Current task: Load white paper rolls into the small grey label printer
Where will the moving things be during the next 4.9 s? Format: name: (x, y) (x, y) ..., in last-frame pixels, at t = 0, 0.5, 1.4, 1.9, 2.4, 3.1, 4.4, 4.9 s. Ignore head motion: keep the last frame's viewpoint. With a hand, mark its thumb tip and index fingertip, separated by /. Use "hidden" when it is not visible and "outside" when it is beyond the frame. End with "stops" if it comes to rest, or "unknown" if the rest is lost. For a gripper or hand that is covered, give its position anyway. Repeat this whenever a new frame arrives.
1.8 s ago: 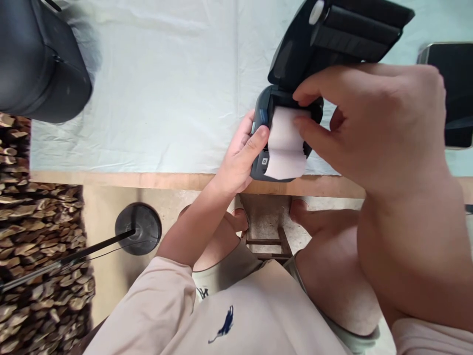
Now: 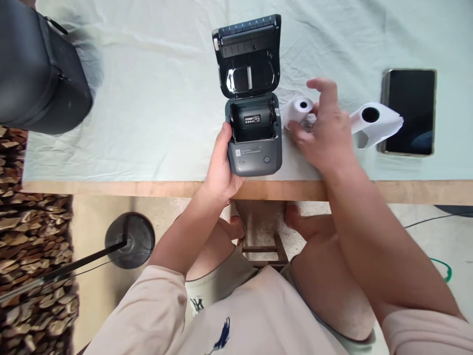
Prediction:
small grey label printer: (253, 118) (253, 116) (263, 111) (261, 116) (258, 117) (258, 134) (263, 134) (271, 122)
white paper roll with wide black core: (373, 122) (362, 117) (270, 127) (265, 129) (260, 141) (258, 163) (259, 165) (269, 143)
left hand: (221, 120)/(257, 121) (222, 118)/(257, 117) (241, 125)/(260, 121) (234, 122)/(261, 122) (253, 142)/(253, 127) (245, 139)/(251, 125) (226, 117)/(264, 124) (242, 126)/(268, 131)
right hand: (292, 128)/(305, 88) (343, 125)/(367, 101) (280, 130)/(275, 118) (270, 128)/(266, 135) (289, 119)/(282, 130) (275, 121)/(276, 83) (275, 150)/(284, 90) (283, 136)/(278, 125)

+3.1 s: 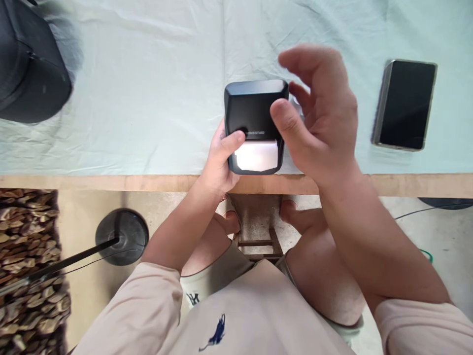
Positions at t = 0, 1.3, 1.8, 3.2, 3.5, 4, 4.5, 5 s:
small grey label printer: (256, 124) (261, 124) (270, 111) (259, 107) stops
white paper roll with narrow core: (296, 106) (296, 106) (296, 106) (296, 106) (296, 106) (321, 66) (348, 55) (345, 56)
white paper roll with wide black core: (256, 155) (257, 156) (269, 133) hidden (346, 81) stops
left hand: (243, 128)/(249, 114) (222, 104)/(262, 114) (239, 114)/(267, 121) (226, 110)/(260, 114) (224, 110)/(259, 115) (221, 111)/(258, 116) (223, 112)/(260, 114) (223, 109)/(260, 113)
right hand: (276, 107)/(277, 65) (274, 141)/(286, 74) (283, 127)/(277, 114) unknown

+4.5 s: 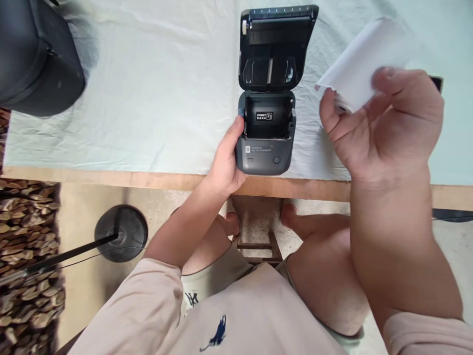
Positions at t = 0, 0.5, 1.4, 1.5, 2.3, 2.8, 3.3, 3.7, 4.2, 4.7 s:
small grey label printer: (267, 112) (267, 113) (275, 116) (275, 115) (272, 108) (275, 117) (272, 112) (273, 112) (272, 109) (275, 106)
white paper roll with narrow core: (362, 67) (357, 67) (286, 122) (284, 123) (280, 125) (290, 110) (282, 120) (284, 123) (283, 121) (253, 144)
left hand: (234, 114)/(270, 118) (234, 111)/(270, 117) (257, 122)/(268, 116) (256, 122)/(267, 116) (253, 119)/(264, 116) (256, 122)/(263, 114) (252, 120)/(263, 115) (254, 121)/(262, 116) (253, 120)/(262, 116) (235, 115)/(256, 125)
right hand: (374, 80)/(361, 62) (356, 89)/(347, 65) (292, 127)/(283, 115) (292, 127)/(282, 116) (294, 127)/(275, 116) (299, 118)/(289, 105) (289, 124)/(288, 114) (287, 126)/(288, 116) (291, 126)/(288, 115) (273, 138)/(263, 133)

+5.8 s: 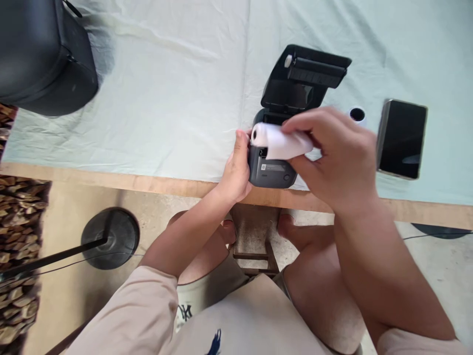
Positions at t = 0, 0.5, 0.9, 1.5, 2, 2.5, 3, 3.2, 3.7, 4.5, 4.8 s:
small grey label printer: (279, 124) (286, 142) (278, 130) (276, 132) (281, 131) (282, 135) (281, 137) stops
white paper roll with narrow core: (280, 140) (302, 132) (281, 156) (273, 158) (292, 138) (302, 131) (296, 134) (296, 134) (297, 138) (300, 135) (297, 134)
left hand: (234, 126)/(264, 129) (270, 141)/(271, 131) (235, 128)/(272, 123) (230, 130)/(270, 128) (254, 135)/(268, 128) (262, 138)/(269, 131) (261, 136)/(269, 130) (262, 136)/(270, 130) (264, 136)/(271, 129) (266, 139)/(271, 130) (264, 140)/(269, 131)
right hand: (298, 145)/(287, 135) (308, 140)/(309, 131) (294, 158)/(284, 151) (287, 159)/(275, 153) (303, 145)/(298, 134) (308, 141)/(306, 129) (303, 143)/(301, 131) (299, 144)/(291, 124) (304, 147)/(292, 126) (301, 142)/(294, 123) (303, 141)/(292, 120)

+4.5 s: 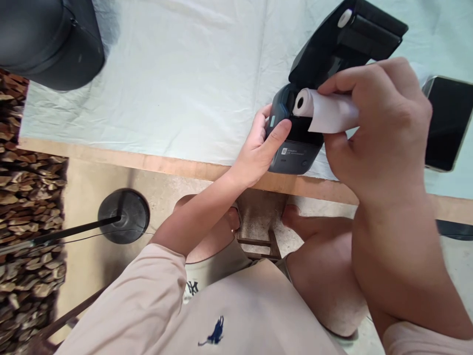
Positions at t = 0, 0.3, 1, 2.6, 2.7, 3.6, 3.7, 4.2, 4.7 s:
small grey label printer: (303, 116) (300, 115) (303, 112) (295, 107) (294, 106) (300, 108) (300, 109) (297, 108) (308, 108)
white paper roll with narrow core: (325, 110) (321, 109) (363, 77) (310, 112) (309, 111) (311, 119) (311, 119) (296, 127) (302, 140)
left hand: (285, 115)/(290, 106) (282, 116)/(286, 108) (281, 112)/(287, 107) (288, 127)/(285, 105) (287, 123)/(284, 106) (296, 124)/(289, 106) (296, 124)/(289, 106) (280, 112)/(283, 109) (296, 153)/(282, 103)
right hand: (325, 119)/(319, 96) (327, 117)/(317, 92) (349, 106)/(365, 55) (302, 123)/(310, 78) (300, 125)/(308, 78) (314, 134)/(301, 103) (312, 133)/(302, 106) (296, 143)/(293, 138) unknown

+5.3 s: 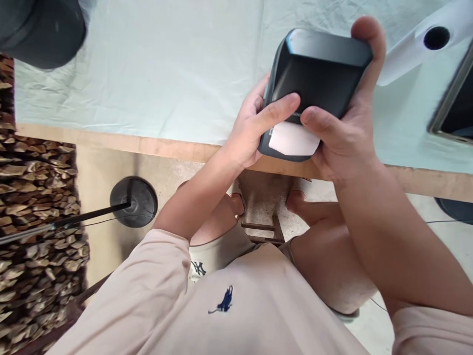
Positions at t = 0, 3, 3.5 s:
left hand: (295, 89)/(304, 81) (264, 85)/(290, 92) (264, 71)/(289, 88)
right hand: (306, 122)/(359, 27) (318, 114)/(343, 47) (304, 135)/outside

